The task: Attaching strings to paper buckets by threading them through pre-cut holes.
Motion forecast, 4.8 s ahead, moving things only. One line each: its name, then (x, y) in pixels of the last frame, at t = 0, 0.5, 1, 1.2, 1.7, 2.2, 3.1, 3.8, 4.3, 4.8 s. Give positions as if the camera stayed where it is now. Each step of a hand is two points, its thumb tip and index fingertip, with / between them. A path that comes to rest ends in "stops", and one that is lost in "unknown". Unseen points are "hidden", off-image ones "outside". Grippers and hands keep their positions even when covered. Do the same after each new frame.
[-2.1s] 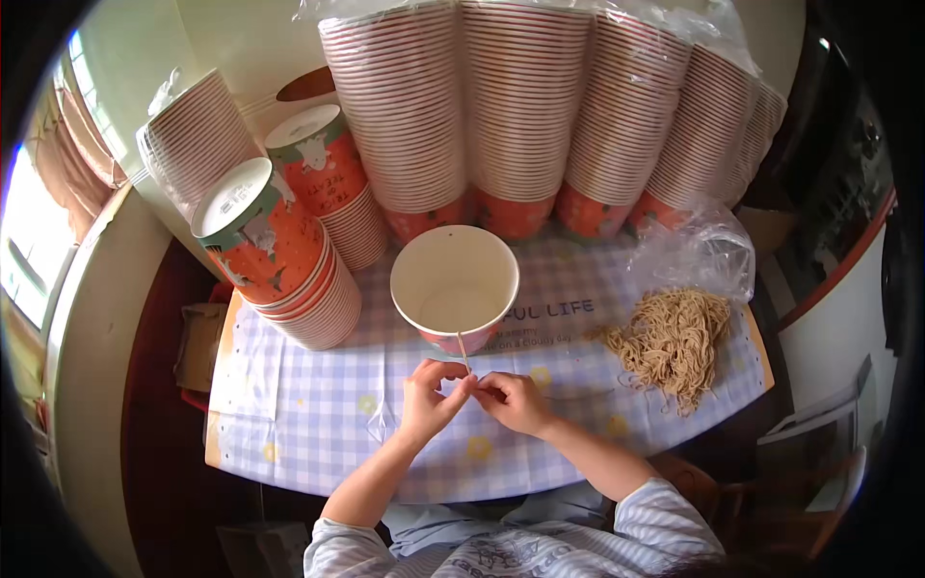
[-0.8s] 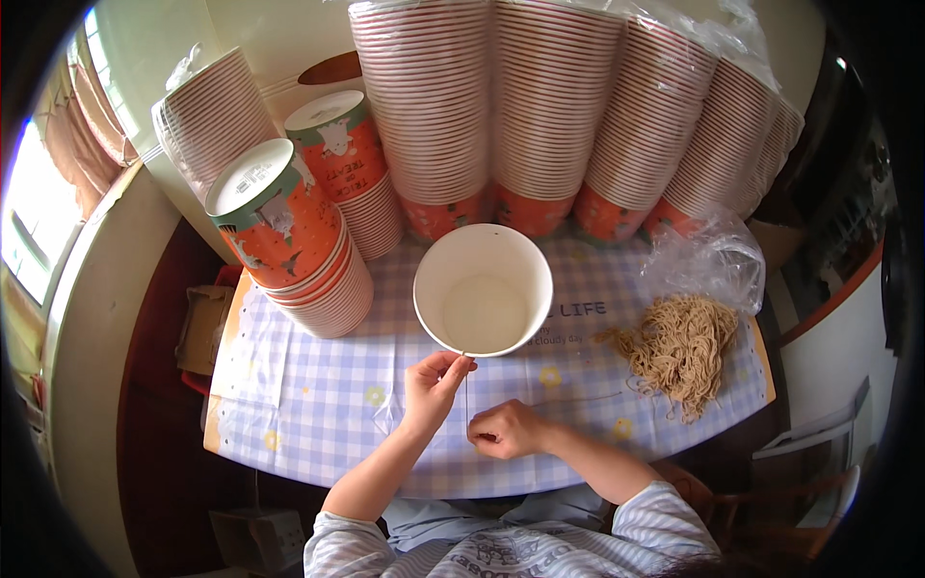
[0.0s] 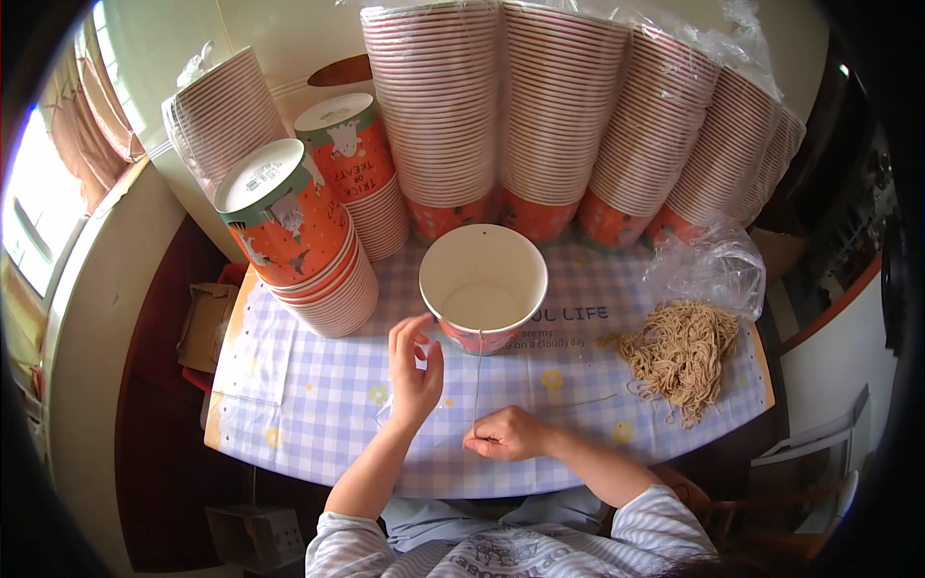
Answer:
orange paper bucket: (483, 289) (475, 288) (437, 298) (437, 298) (437, 298) (437, 298) (442, 297) (531, 291) (546, 282) (541, 286)
piece of tan twine: (476, 412) (480, 418) (542, 359) (549, 351) (523, 386) (491, 374) (389, 330) (460, 340) (480, 322) (486, 321)
left hand: (437, 347)/(432, 320) (468, 369)/(475, 348) (506, 395)/(498, 367) (524, 425)/(528, 398) (467, 394)/(468, 390) (374, 339)/(376, 335) (359, 267)/(360, 270) (454, 315)/(457, 319) (470, 316)/(468, 313) (483, 317)/(482, 309)
right hand: (472, 448)/(471, 443) (471, 446)/(465, 451) (553, 369)/(521, 393) (566, 359)/(531, 382) (564, 345)/(533, 364) (515, 373)/(480, 379) (454, 342)/(442, 333) (492, 322)/(496, 303) (525, 312)/(526, 302) (521, 319)/(522, 309)

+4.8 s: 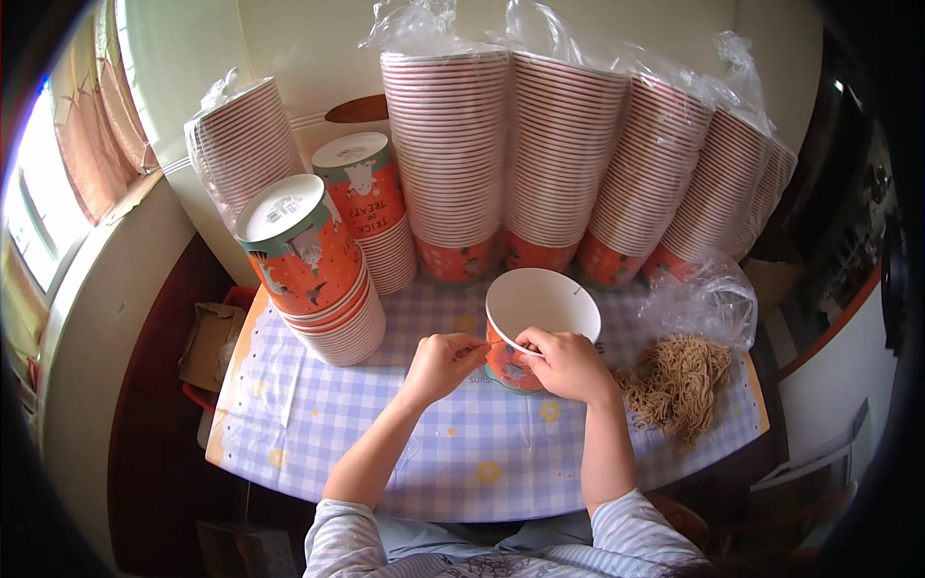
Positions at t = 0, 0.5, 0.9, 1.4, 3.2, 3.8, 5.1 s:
piece of tan twine: (488, 355) (491, 367) (492, 361) (495, 369) (501, 357) (511, 359) (517, 372)
left hand: (486, 352)/(484, 344) (487, 360)/(484, 355) (489, 368)/(489, 363) (487, 371)/(488, 367) (503, 368)/(501, 359) (495, 393)/(502, 387) (522, 376)/(522, 381)
right hand: (522, 354)/(522, 345) (514, 365)/(512, 352) (509, 365)/(498, 353) (507, 363)/(504, 361) (508, 359)/(509, 348) (523, 350)/(523, 349) (518, 347)/(516, 346)

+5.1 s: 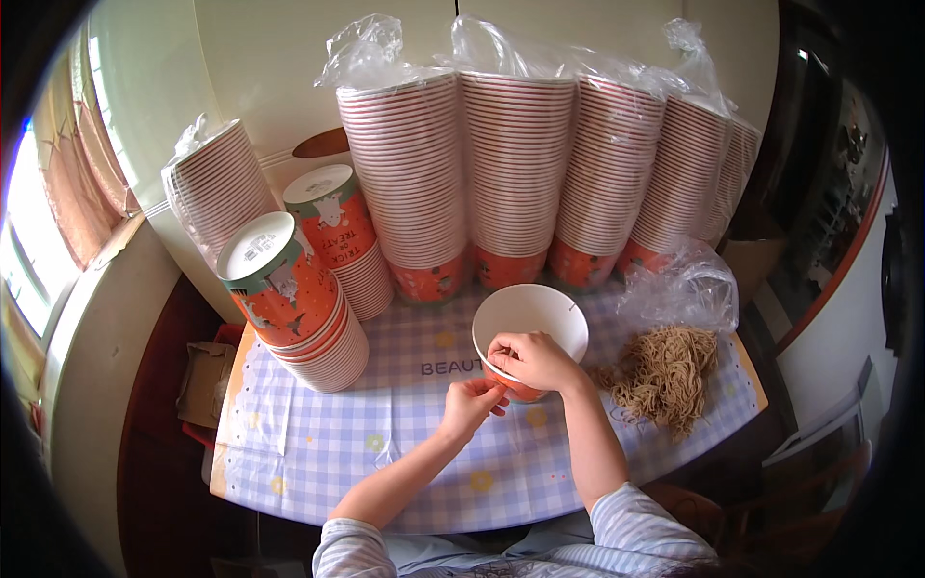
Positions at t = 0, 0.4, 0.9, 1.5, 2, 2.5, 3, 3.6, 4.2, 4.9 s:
orange paper bucket: (530, 337) (528, 337) (526, 341) (512, 365) stops
piece of tan twine: (499, 381) (489, 372) (495, 375) (487, 368) (486, 372) (498, 358) (483, 365) (478, 363) (483, 368) (456, 368)
left hand: (504, 385)/(505, 390) (498, 388)/(498, 391) (488, 418)/(519, 390) (462, 371)/(475, 341) (482, 387)/(482, 379) (481, 386)/(480, 378) (479, 384)/(478, 376) (479, 383)/(476, 373) (471, 377)/(468, 354) (466, 373)/(467, 372)
right hand: (495, 357)/(494, 356) (494, 352)/(494, 352) (498, 360)/(497, 356) (489, 383)/(488, 383) (488, 370)/(488, 377) (527, 357)/(518, 346) (490, 376)/(489, 363) (482, 373)/(482, 366) (490, 355)/(493, 353) (471, 374)/(464, 359)

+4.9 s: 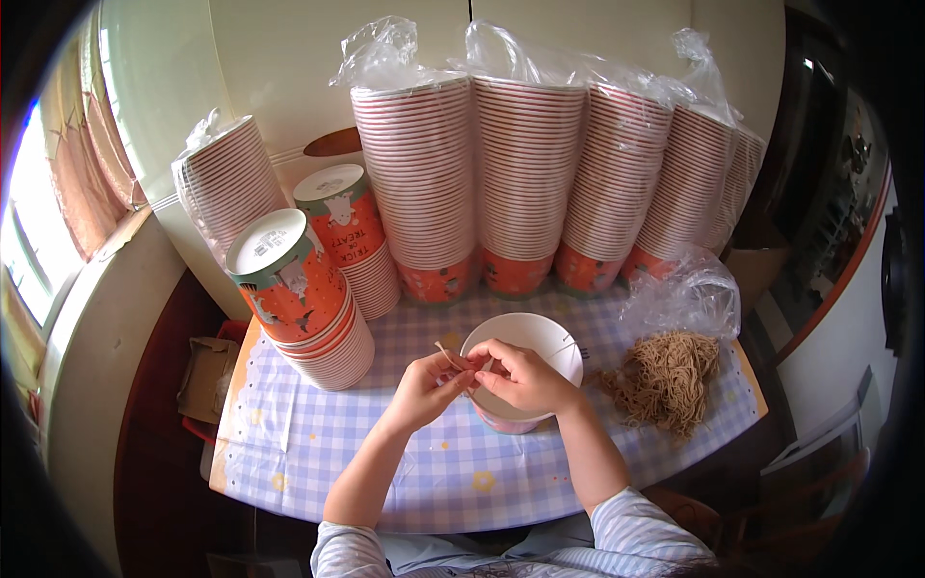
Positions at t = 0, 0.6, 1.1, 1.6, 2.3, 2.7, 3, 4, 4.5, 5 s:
piece of tan twine: (462, 368) (471, 375) (472, 370) (477, 375) (476, 380) (477, 380) (475, 379) stops
right hand: (477, 374)/(471, 359) (478, 377)/(480, 372) (482, 372)/(484, 366) (483, 375)/(487, 370) (492, 390)/(485, 388) (484, 386)/(480, 380) (485, 378)/(481, 371) (478, 382)/(482, 375) stops

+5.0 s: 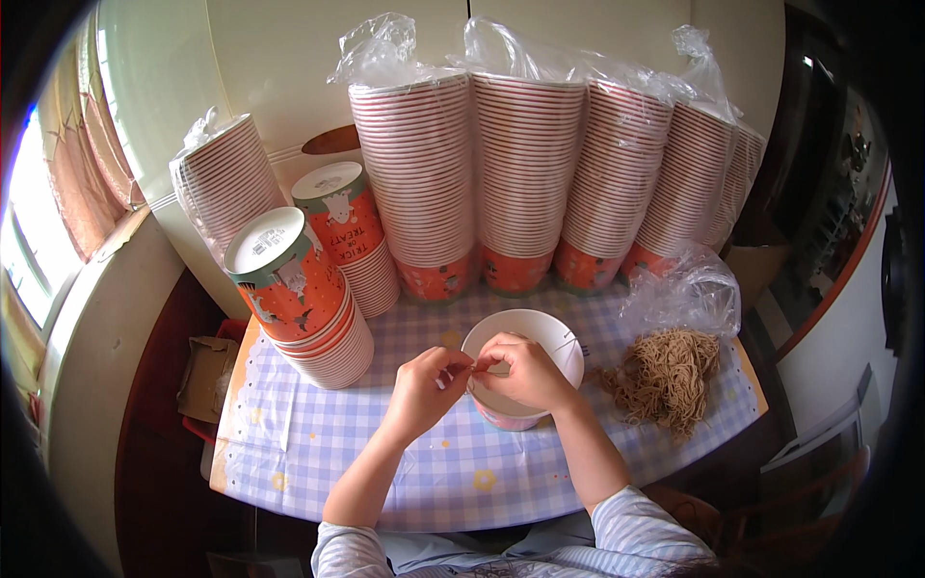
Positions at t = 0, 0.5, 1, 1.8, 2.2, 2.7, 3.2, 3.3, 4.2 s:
left hand: (464, 375)/(467, 362) (468, 374)/(461, 367) (465, 368)/(465, 353) (465, 369)/(471, 360) (468, 375)/(475, 363) (460, 369)/(466, 362) (467, 369)/(472, 362) (470, 369)/(474, 361) (488, 386)/(477, 380)

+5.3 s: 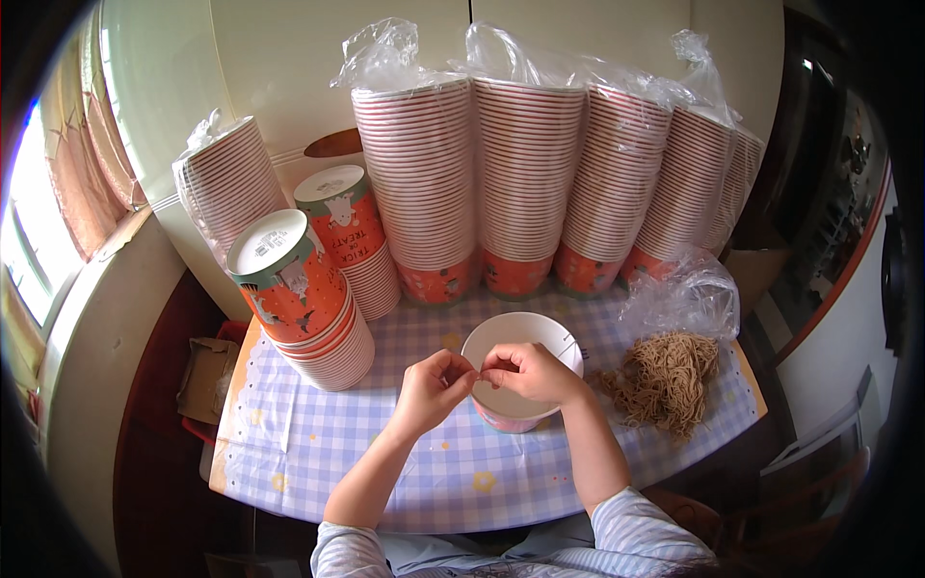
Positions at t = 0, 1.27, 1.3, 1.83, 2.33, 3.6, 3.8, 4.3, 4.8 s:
piece of tan twine: (478, 376) (483, 372) (482, 372) (480, 369) (482, 368) (483, 370) (483, 374) (485, 372) (496, 364)
right hand: (484, 376)/(483, 374) (488, 368)/(485, 368) (488, 368)/(485, 368) (489, 368)/(484, 366) (489, 368)/(488, 365) (488, 372)/(491, 372) (490, 379)/(492, 379) (489, 373)/(489, 366) (521, 344)/(525, 325)

